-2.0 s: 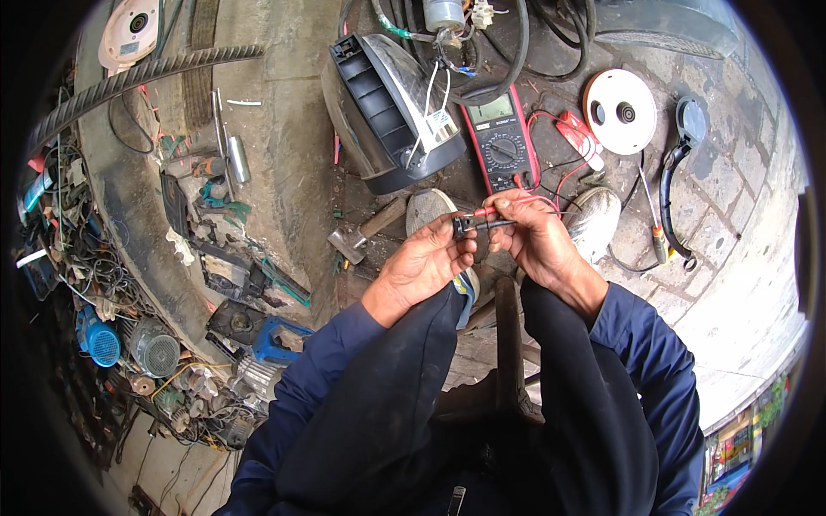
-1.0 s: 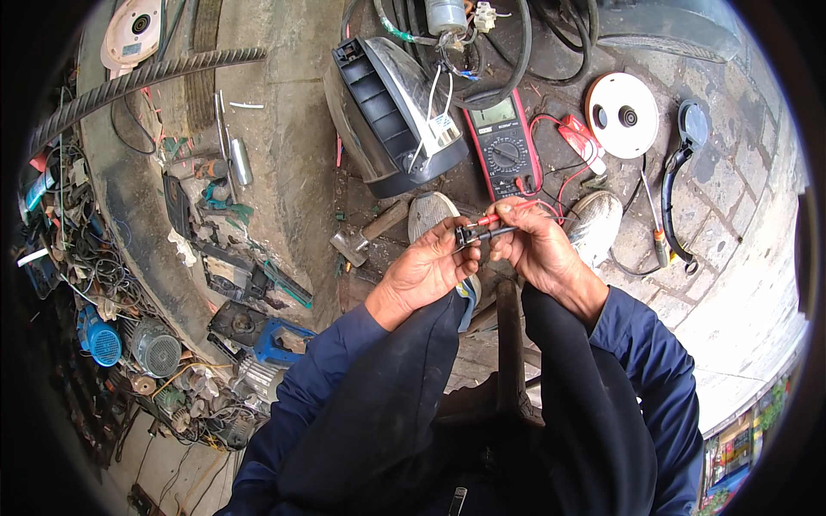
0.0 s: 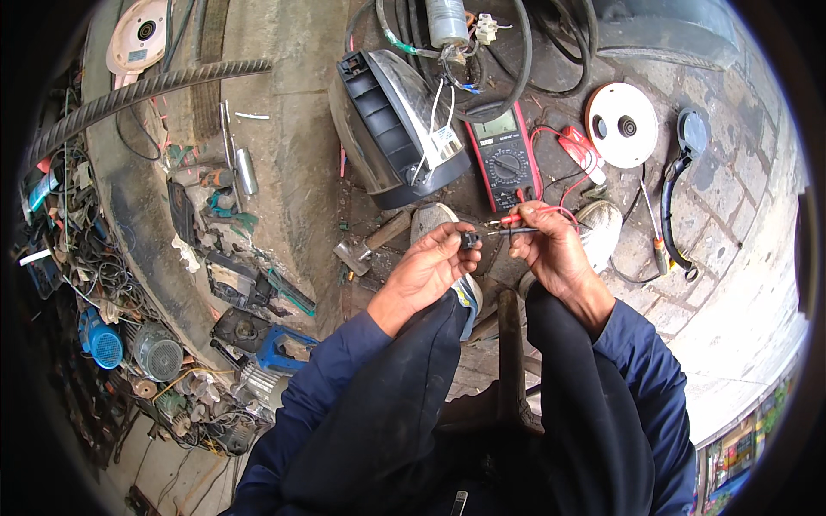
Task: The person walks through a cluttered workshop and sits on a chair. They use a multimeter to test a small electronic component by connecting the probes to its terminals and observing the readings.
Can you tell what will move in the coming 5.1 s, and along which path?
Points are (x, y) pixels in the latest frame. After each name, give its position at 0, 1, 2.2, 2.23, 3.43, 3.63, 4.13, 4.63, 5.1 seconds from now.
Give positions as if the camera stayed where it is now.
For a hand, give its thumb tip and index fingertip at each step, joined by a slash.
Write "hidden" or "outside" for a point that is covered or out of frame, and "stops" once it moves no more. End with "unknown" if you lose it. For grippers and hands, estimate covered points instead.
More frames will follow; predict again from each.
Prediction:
small black switch: (470, 240) (477, 204) stops
red multimeter probe: (519, 217) (555, 213) (506, 241) (505, 241) (469, 244) stops
black multimeter probe: (519, 231) (551, 230) (502, 270) (501, 270) (515, 246) stops
left hand: (454, 236)/(469, 228) (478, 208)/(478, 195) (495, 265)/(501, 239) (494, 265)/(500, 240) (476, 235)/(477, 225) stops
right hand: (532, 207)/(519, 209) (553, 206)/(546, 209) (495, 252)/(497, 252) (494, 253)/(496, 252) (514, 255)/(500, 229) (514, 252)/(502, 228) (510, 252)/(496, 228) stops

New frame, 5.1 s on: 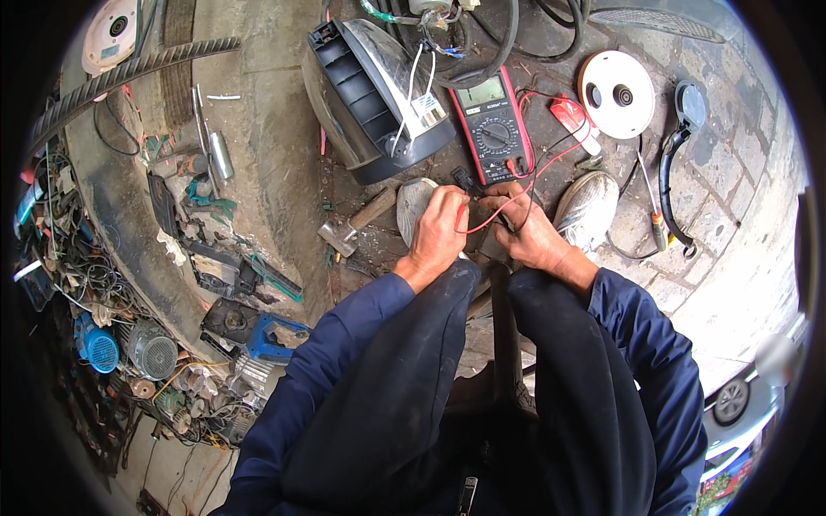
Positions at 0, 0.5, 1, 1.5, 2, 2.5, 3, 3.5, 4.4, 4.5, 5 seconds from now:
black kettle switch with white wires: hidden hidden hidden hidden hidden hidden (427, 64) (419, 63) (398, 186) (387, 195) (384, 219)
red multimeter probe: (461, 217) (460, 215) (460, 214) (461, 212) (498, 208) (538, 205) (525, 226) (532, 219) (439, 189) (427, 202) (433, 200)
black multimeter probe: (505, 222) (504, 220) (505, 220) (500, 218) (513, 197) (527, 174) hidden hidden hidden hidden hidden
steel electric kettle: (379, 101) (379, 101) (379, 101) (379, 101) (379, 101) (379, 101) (379, 101) (390, 111) (341, 104) (331, 113) (329, 117)
left hand: (465, 209)/(465, 198) (465, 207)/(465, 197) (465, 207)/(465, 197) (468, 221)/(464, 211) (497, 218)/(491, 197) (436, 22)/(420, 14) (417, 56)/(399, 39) (410, 74)/(404, 45) (377, 191)/(360, 144) (384, 193)/(380, 160) (367, 210)/(372, 196)
right hand: (500, 228)/(484, 202) (499, 226)/(486, 202) (498, 227)/(485, 202) (502, 219)/(492, 208) (502, 188)/(483, 183) (545, 161)/(529, 177) (520, 186)/(516, 209) (523, 178)/(510, 191) (414, 213)/(453, 217) (407, 227)/(443, 228) (404, 219)/(426, 224)

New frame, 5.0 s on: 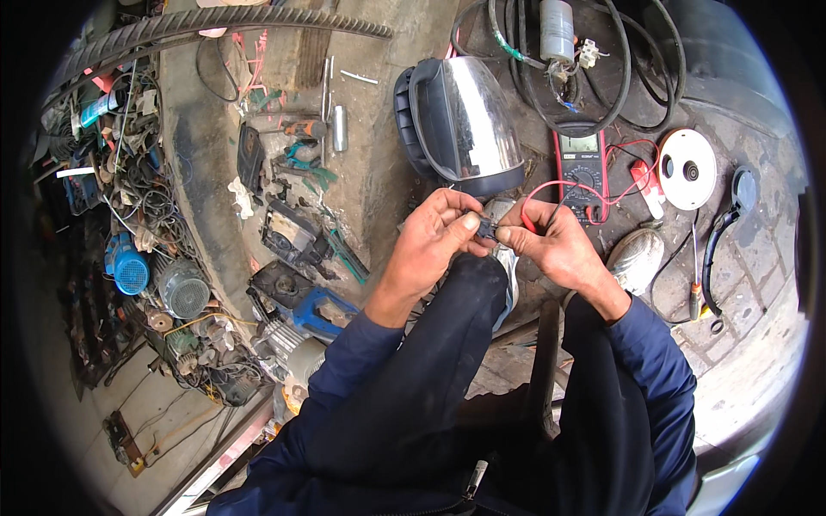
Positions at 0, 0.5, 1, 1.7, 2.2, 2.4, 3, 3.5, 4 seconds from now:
black kettle switch with white wires: (484, 228) (480, 231) (476, 234) (474, 233) (466, 233) (461, 233) (469, 238) (468, 239) (462, 240)
red multimeter probe: (528, 223) (526, 229) (513, 233) (510, 236) (505, 236) (501, 236) (501, 245) (498, 250) (496, 243)
left hand: (474, 217)/(478, 206) (477, 222)/(480, 212) (475, 225)/(483, 222) (476, 222)/(484, 220) (467, 224)/(475, 219) (464, 225)/(471, 220) (467, 227)/(477, 220) (469, 230)/(477, 224) (464, 232)/(469, 221)
right hand: (501, 233)/(517, 242) (500, 239)/(509, 246) (492, 242)/(508, 254) (490, 244)/(512, 258) (485, 245)/(506, 258) (482, 245)/(503, 257) (482, 256)/(503, 260) (482, 261)/(509, 264) (479, 256)/(500, 260)

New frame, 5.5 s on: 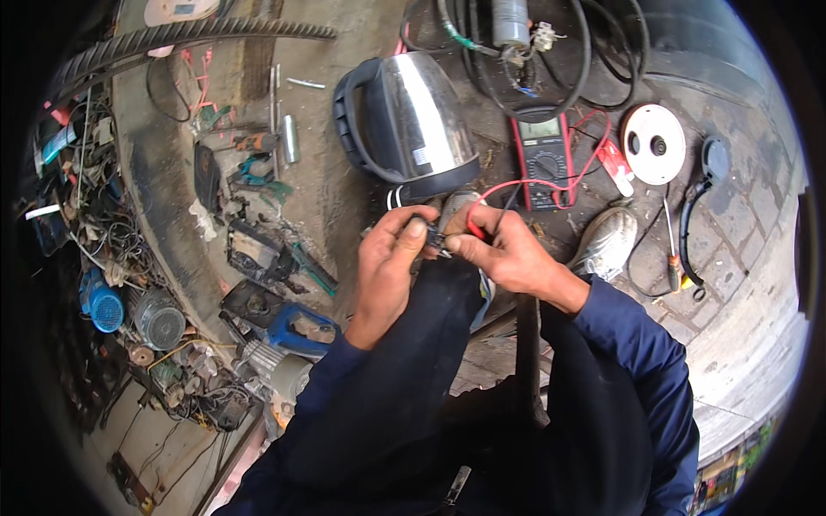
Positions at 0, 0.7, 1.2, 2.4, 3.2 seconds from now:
black kettle switch with white wires: (432, 237) (433, 229) (436, 225) (449, 228) (451, 225)
red multimeter probe: (476, 230) (521, 205) (542, 195) (519, 205) (521, 212)
black multimeter probe: hidden (532, 197) (547, 219) (514, 232) (512, 232)
left hand: (420, 222)/(431, 211) (410, 214)/(424, 205) (415, 221)/(424, 211) (433, 236)/(439, 213) (432, 230)/(439, 209)
right hand: (449, 242)/(452, 240) (551, 157)/(514, 180) (580, 159)/(542, 184) (499, 208)/(493, 207) (496, 218)/(491, 212)

